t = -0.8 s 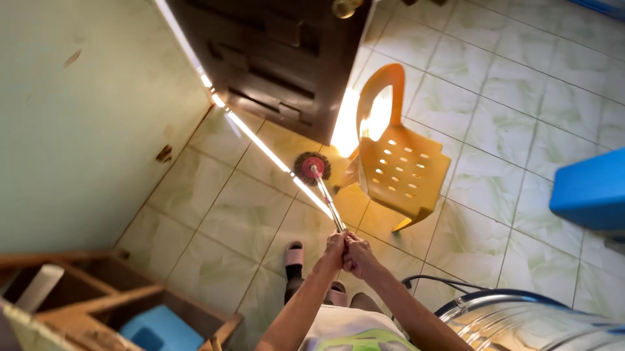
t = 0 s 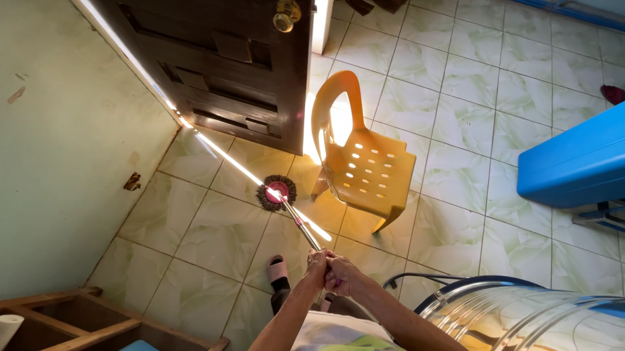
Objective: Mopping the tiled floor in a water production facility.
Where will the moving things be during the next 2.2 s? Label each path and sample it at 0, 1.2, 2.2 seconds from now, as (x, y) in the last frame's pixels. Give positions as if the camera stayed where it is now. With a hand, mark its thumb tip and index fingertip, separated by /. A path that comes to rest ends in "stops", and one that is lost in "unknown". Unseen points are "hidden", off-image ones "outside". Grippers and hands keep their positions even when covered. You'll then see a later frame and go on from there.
spin mop with pink head and metal handle: (286, 203) (263, 172) (234, 181)
left hand: (324, 247)/(326, 251) (295, 198)/(298, 200) (280, 203)/(284, 203)
right hand: (324, 255)/(323, 254) (295, 207)/(295, 208) (284, 208)/(283, 209)

